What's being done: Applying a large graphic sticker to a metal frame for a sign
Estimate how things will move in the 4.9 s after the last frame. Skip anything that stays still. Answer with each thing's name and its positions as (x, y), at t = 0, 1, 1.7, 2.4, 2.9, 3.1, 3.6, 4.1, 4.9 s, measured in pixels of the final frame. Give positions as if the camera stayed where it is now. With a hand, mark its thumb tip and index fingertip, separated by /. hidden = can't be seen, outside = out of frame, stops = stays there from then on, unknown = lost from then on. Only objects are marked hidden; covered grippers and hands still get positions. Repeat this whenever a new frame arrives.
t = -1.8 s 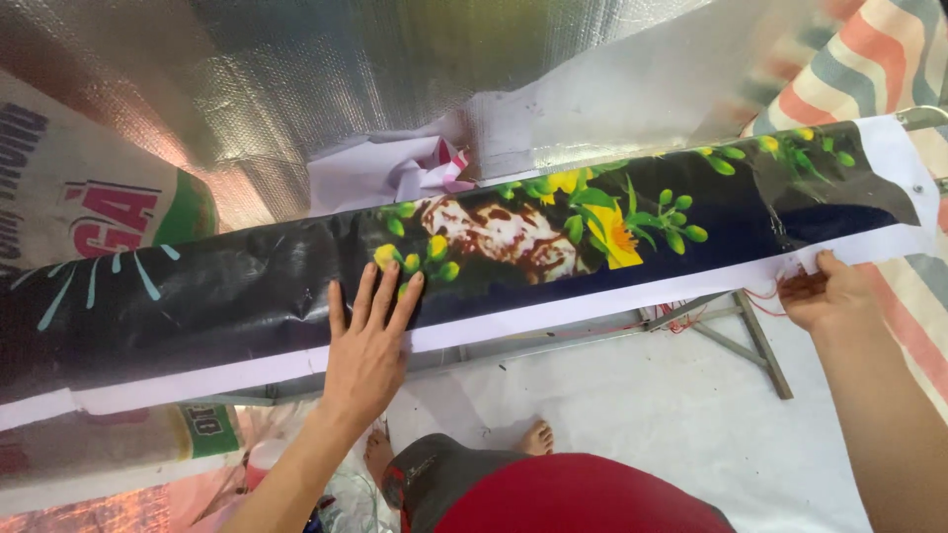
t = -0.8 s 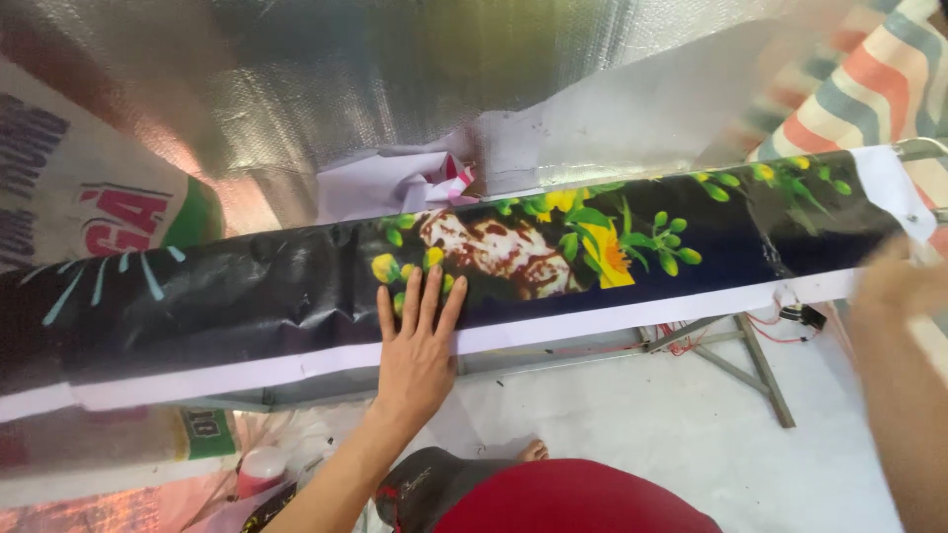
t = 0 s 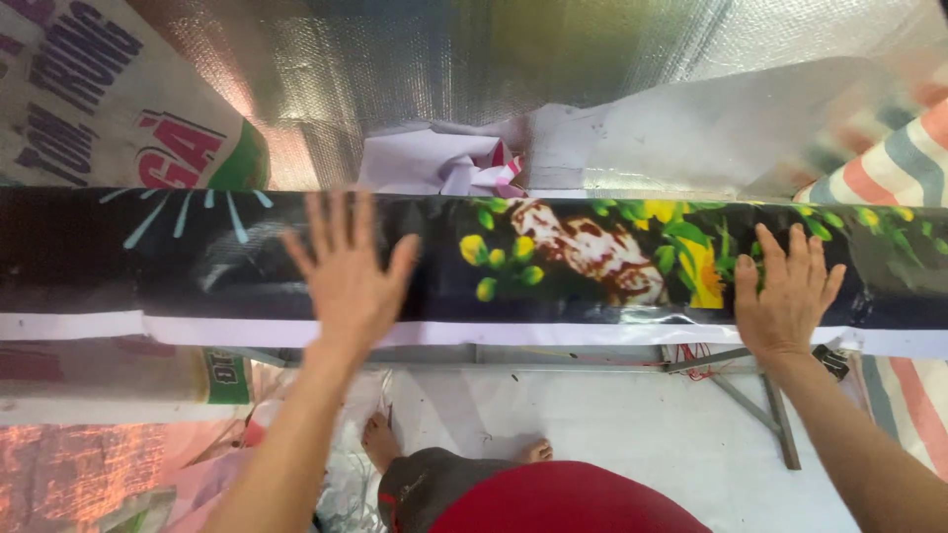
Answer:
long black floral sign sticker: (427, 266) (421, 262) (420, 258) (400, 259) (429, 258) (430, 257) (394, 255) (402, 256) (405, 259)
left hand: (411, 239)/(364, 187) (366, 251)/(337, 220) (89, 322)/(92, 319) outside (59, 340)/(4, 305) outside (122, 258)/(35, 260) (284, 256)/(240, 222) (283, 256)/(243, 225)
right hand: (747, 262)/(764, 229) (591, 257)/(603, 228) (589, 259)/(599, 230) (518, 246)/(522, 216) (427, 295)/(432, 244) (424, 292)/(430, 243) (425, 292)/(433, 243) (423, 292)/(430, 242) (495, 275)/(511, 232)

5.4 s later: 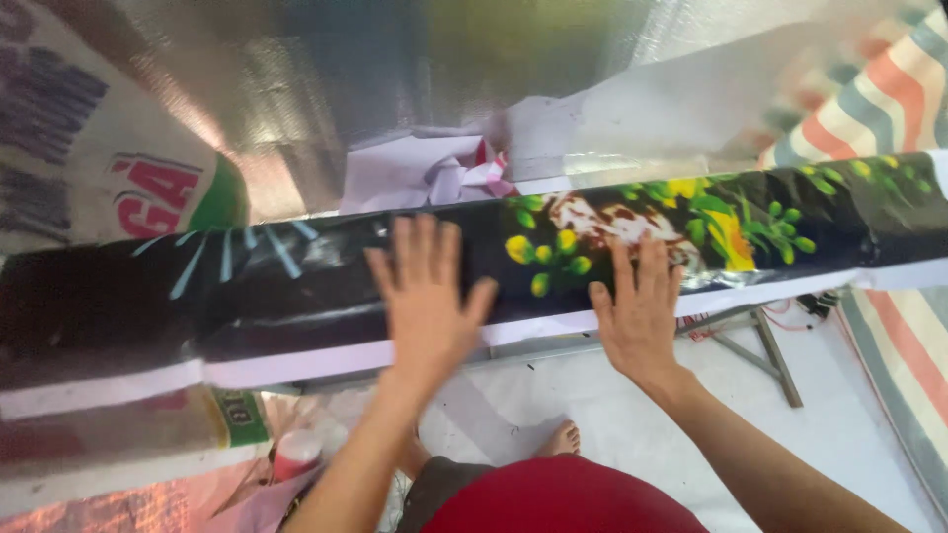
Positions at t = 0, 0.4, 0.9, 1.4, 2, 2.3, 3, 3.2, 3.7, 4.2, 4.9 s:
long black floral sign sticker: (471, 269) (488, 270) (460, 273) (443, 278) (433, 279) (506, 271) (504, 267) (488, 273) (472, 274) (447, 278) (442, 281)
left hand: (490, 287)/(451, 229) (563, 309)/(535, 252) (551, 289)/(532, 250) (556, 297)/(533, 256) (555, 297)/(533, 257) (556, 295)/(534, 255) (553, 294)/(528, 254) (550, 293)/(525, 256) (342, 278)/(323, 254) (68, 342)/(62, 335) (82, 326)/(57, 344)
right hand: (595, 284)/(617, 240) (676, 283)/(676, 254) outside (920, 252)/(910, 270) (933, 252)/(911, 269) outside (767, 251)/(777, 217) (761, 250)/(770, 221) (575, 250)/(581, 214) (410, 275)/(411, 251) (408, 275)/(403, 255)

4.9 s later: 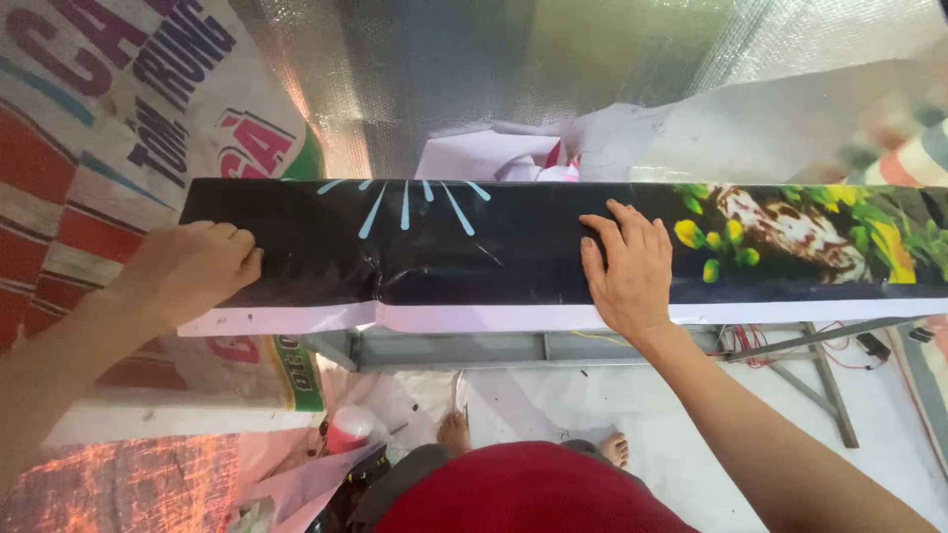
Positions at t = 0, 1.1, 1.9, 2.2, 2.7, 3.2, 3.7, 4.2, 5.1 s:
long black floral sign sticker: (630, 249) (628, 248) (635, 242) (641, 244) (641, 243) (617, 241) (587, 245) (555, 241) (569, 311)
left hand: (255, 254)/(230, 268) (243, 264)/(232, 260) (238, 232)/(214, 271) (234, 234)/(212, 268) (245, 232)/(218, 272) (227, 241)/(218, 273) (221, 230)/(220, 273) (153, 281)/(180, 285) (333, 294)/(253, 203)
right hand: (589, 240)/(585, 220) (588, 239)/(583, 218) (589, 238)/(584, 215) (588, 243)/(590, 214) (587, 244)/(592, 215) (366, 303)/(339, 245) (277, 272)/(254, 248) (240, 256)/(239, 251) (273, 240)/(269, 251)

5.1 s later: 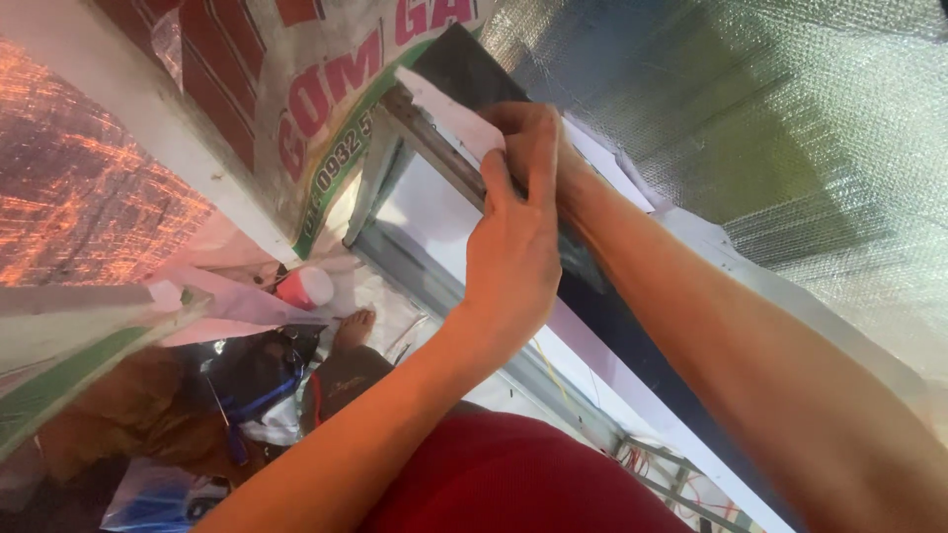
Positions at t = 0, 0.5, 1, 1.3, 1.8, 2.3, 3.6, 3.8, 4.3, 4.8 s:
long black floral sign sticker: (726, 444) (729, 440) (725, 438) (726, 438) (721, 436) (702, 419) (761, 364) (761, 363) (758, 372) (752, 364)
left hand: (518, 246)/(549, 124) (528, 247)/(538, 135) (541, 233)/(488, 139) (503, 154)/(455, 166) (473, 163)/(441, 171) (470, 160)/(442, 169) (477, 164)/(462, 162) (479, 163)/(462, 157) (470, 160)/(462, 146) (466, 157)/(474, 146)
right hand: (483, 142)/(468, 145) (476, 152)/(466, 141) (481, 141)/(475, 137) (485, 148)/(478, 137) (487, 150)/(485, 131) (503, 140)/(503, 128) (503, 154)/(503, 148) (504, 156)/(507, 152) stops

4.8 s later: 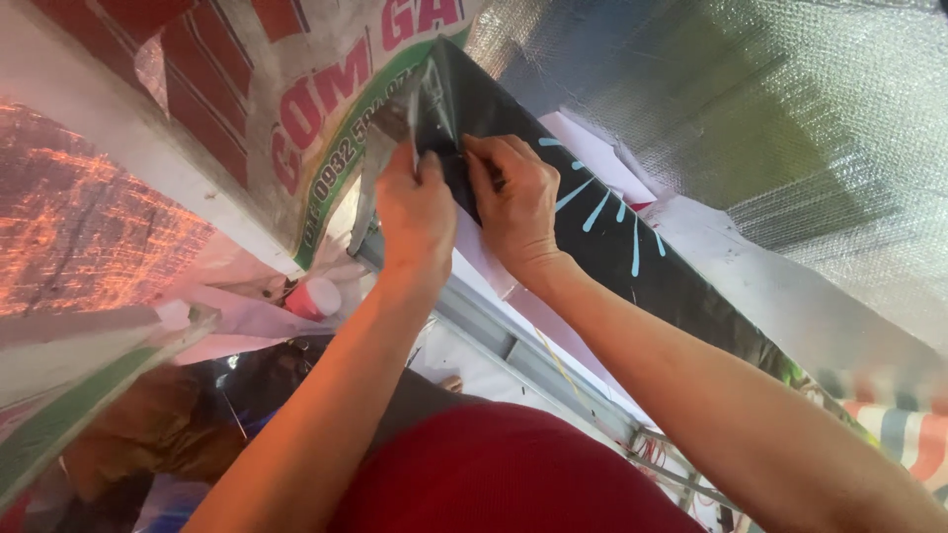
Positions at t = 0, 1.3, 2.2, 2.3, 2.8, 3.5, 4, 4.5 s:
long black floral sign sticker: (741, 352) (723, 335) (694, 404) (692, 394) (693, 387) (704, 386) (699, 395) (685, 394)
left hand: (429, 150)/(439, 139) (408, 138)/(426, 122) (396, 103)/(389, 111) (426, 99)/(399, 103) (413, 107)/(388, 114) (408, 120)/(405, 116) (412, 128)/(394, 109) (469, 183)/(419, 104)
right hand: (472, 149)/(465, 146) (447, 136)/(442, 160) (436, 118)/(437, 110) (434, 116)/(438, 110) (429, 114)/(437, 112) (428, 125)/(436, 121) (424, 125)/(436, 119) (440, 131)/(446, 135)

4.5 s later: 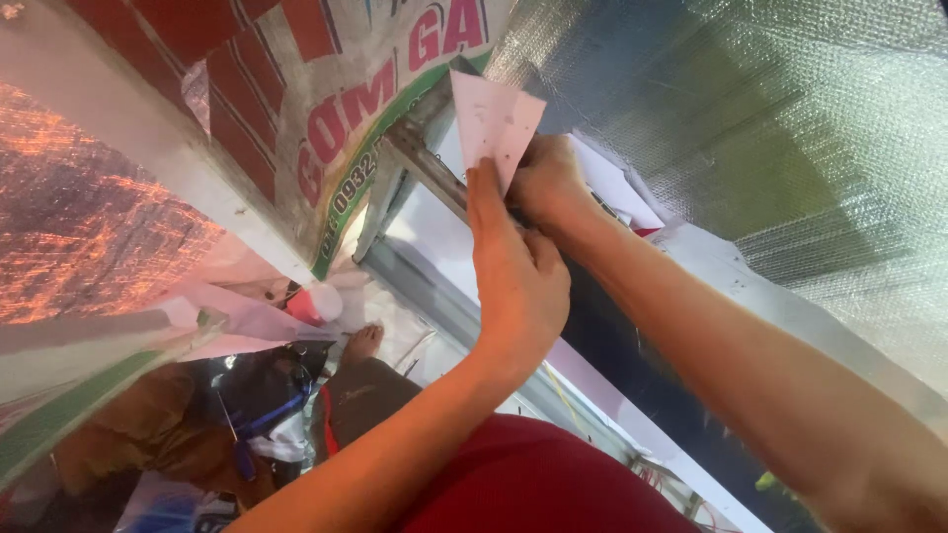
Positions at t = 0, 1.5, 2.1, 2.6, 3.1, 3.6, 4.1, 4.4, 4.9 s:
long black floral sign sticker: (714, 441) (729, 416) (733, 418) (734, 420) (730, 419) (729, 419) (729, 421) (728, 430) (710, 439)
left hand: (524, 237)/(483, 164) (548, 228)/(487, 180) (503, 218)/(493, 208) (519, 221)/(509, 200) (517, 219)/(503, 202) (499, 220)/(489, 208) (453, 207)/(439, 212) (435, 186)/(414, 183) (414, 172)/(402, 127)
right hand: (487, 176)/(490, 178) (493, 183)/(480, 177) (482, 182)/(491, 172) (501, 179)/(526, 184) (497, 177)/(502, 178) (480, 178)/(486, 175) (469, 181)/(474, 172) (463, 175)/(471, 169) (460, 171)/(465, 162)

